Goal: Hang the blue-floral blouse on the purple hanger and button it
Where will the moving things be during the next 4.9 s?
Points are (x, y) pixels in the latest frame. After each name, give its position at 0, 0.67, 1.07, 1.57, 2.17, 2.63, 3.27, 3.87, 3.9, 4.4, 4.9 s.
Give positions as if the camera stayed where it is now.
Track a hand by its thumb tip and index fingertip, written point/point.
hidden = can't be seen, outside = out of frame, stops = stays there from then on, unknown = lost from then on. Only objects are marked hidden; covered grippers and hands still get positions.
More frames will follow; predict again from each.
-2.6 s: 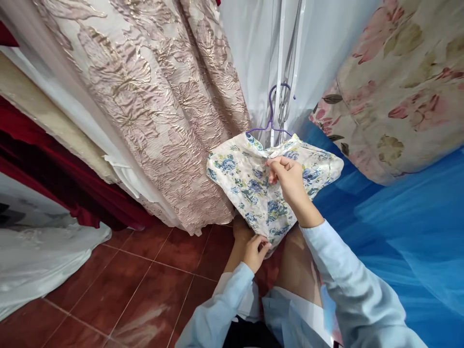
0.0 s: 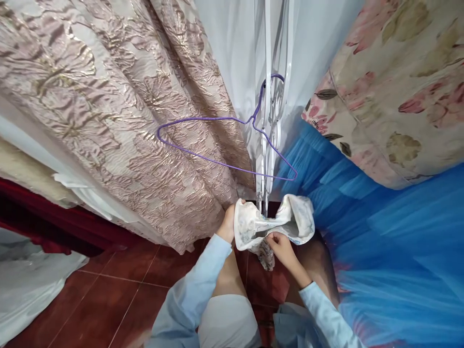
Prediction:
blue-floral white blouse: (273, 225) (270, 265) (278, 299) (287, 323) (290, 303) (286, 226) (249, 229) (245, 241) (244, 239) (247, 199) (255, 188)
purple wire hanger: (243, 143) (243, 143) (243, 143) (243, 143) (243, 143) (243, 143) (243, 143) (242, 140) (242, 141) (250, 139) (252, 135)
left hand: (247, 201)/(246, 208) (270, 269)/(275, 276) (272, 285)/(273, 278) (283, 333)/(285, 331) (255, 303)/(255, 305) (200, 212)/(206, 210) (212, 219)/(208, 228) (194, 216)/(199, 219) (191, 212)/(196, 216) (188, 149)/(191, 144) (201, 127)/(201, 129)
right hand: (267, 238)/(271, 246) (271, 273)/(275, 269) (269, 280)/(272, 297) (285, 310)/(294, 334) (303, 278)/(312, 299) (344, 176)/(349, 190) (288, 144)/(285, 148) (287, 166)/(280, 166) (289, 166)/(282, 166) (292, 171)/(286, 170) (297, 169)/(289, 174)

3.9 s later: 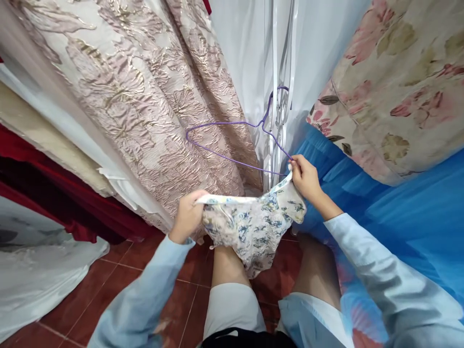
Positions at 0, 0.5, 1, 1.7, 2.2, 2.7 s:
blue-floral white blouse: (252, 225) (255, 194) (262, 184) (271, 196) (268, 200) (266, 201)
purple wire hanger: (252, 142) (259, 141) (262, 137) (268, 138) stops
left hand: (208, 200)/(212, 204) (204, 149)/(207, 145) (216, 130)/(215, 131) (239, 133)/(241, 130) (231, 142)/(227, 154) (229, 151)/(233, 152)
right hand: (293, 164)/(287, 164) (295, 167)/(290, 167) (300, 165)/(293, 171) (317, 153)/(318, 168) (306, 131)/(314, 144) (307, 146)/(303, 146)

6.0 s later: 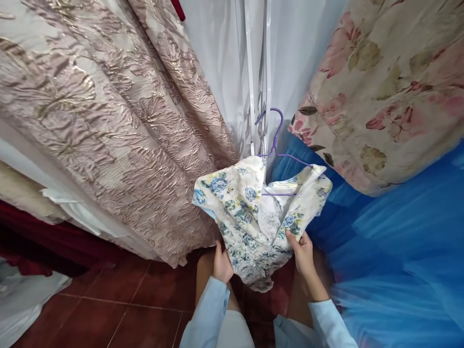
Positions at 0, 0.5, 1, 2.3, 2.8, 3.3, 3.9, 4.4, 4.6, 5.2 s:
blue-floral white blouse: (260, 220) (267, 211) (268, 211) (259, 199) (261, 200) (262, 199) (257, 204) (263, 206) (259, 206) (263, 208)
left hand: (214, 240)/(233, 230) (268, 245)/(261, 236) (273, 239)/(271, 237) (268, 264)/(273, 268) (266, 265)/(268, 258) (264, 261)/(266, 261) (273, 259)/(271, 263) (274, 269)/(271, 278) (264, 245)/(265, 251) (270, 170)/(272, 173)
right hand: (287, 232)/(288, 226) (289, 239)/(288, 235) (288, 244)/(286, 240) (270, 261)/(269, 264) (271, 263)/(269, 265) (266, 254)/(267, 266) (268, 183)/(265, 191) (273, 161)/(270, 171) (276, 168)/(273, 176) (272, 174)/(272, 181)

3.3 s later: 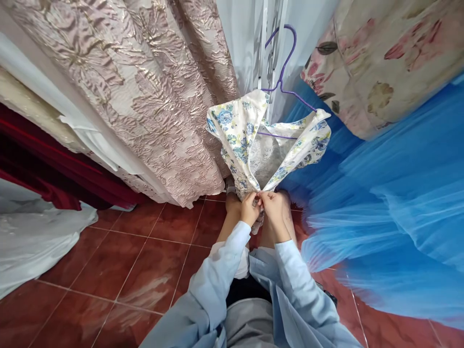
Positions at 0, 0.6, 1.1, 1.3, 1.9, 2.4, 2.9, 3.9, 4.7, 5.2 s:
blue-floral white blouse: (262, 149) (258, 149) (262, 152) (259, 148) (263, 147) (263, 149) (254, 156) (267, 189) (275, 217) (290, 214)
left hand: (258, 202)/(260, 202) (266, 200)/(264, 203) (266, 210)/(262, 216) (260, 186)/(260, 192) (274, 106)/(275, 111) (255, 74)/(251, 82) (201, 92)/(200, 100) (261, 163)/(257, 162) (270, 224)/(267, 224) (225, 188)/(231, 191)
right hand: (260, 193)/(261, 201) (271, 121)/(266, 129) (278, 91)/(273, 104) (280, 101)/(276, 110) (275, 113)/(274, 121) (260, 167)/(259, 172) (259, 185)/(257, 190) (257, 202)/(259, 199) (290, 202)/(287, 200) (328, 192)/(327, 189)

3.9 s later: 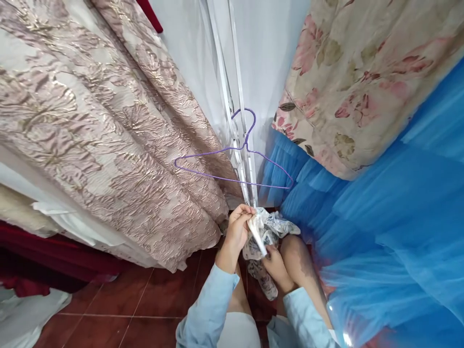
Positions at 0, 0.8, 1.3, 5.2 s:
blue-floral white blouse: (267, 240) (282, 285) (298, 277) (229, 210)
purple wire hanger: (241, 162) (241, 162) (241, 162) (205, 146)
left hand: (253, 217)/(249, 215) (277, 299)/(275, 293) (220, 249)/(227, 250) (196, 115)/(219, 134)
right hand: (259, 253)/(261, 249) (294, 264)/(290, 258) (332, 242)/(331, 235) (254, 290)/(253, 293)

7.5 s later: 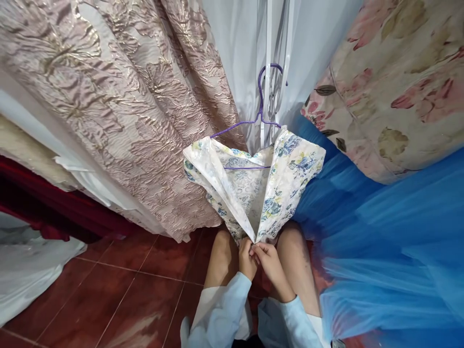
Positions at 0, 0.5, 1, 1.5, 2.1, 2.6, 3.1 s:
blue-floral white blouse: (252, 189) (252, 187) (254, 188) (260, 181) (260, 185) (266, 221) (282, 248)
left hand: (256, 248)/(257, 245) (260, 248)/(258, 256) (243, 217)/(240, 206) (253, 133)/(256, 136) unknown
right hand: (253, 246)/(252, 255) (256, 154)/(256, 172) (263, 150)/(256, 161) (257, 158)/(253, 169) (243, 216)/(244, 214) (243, 225)/(250, 200) (283, 227)/(277, 231)

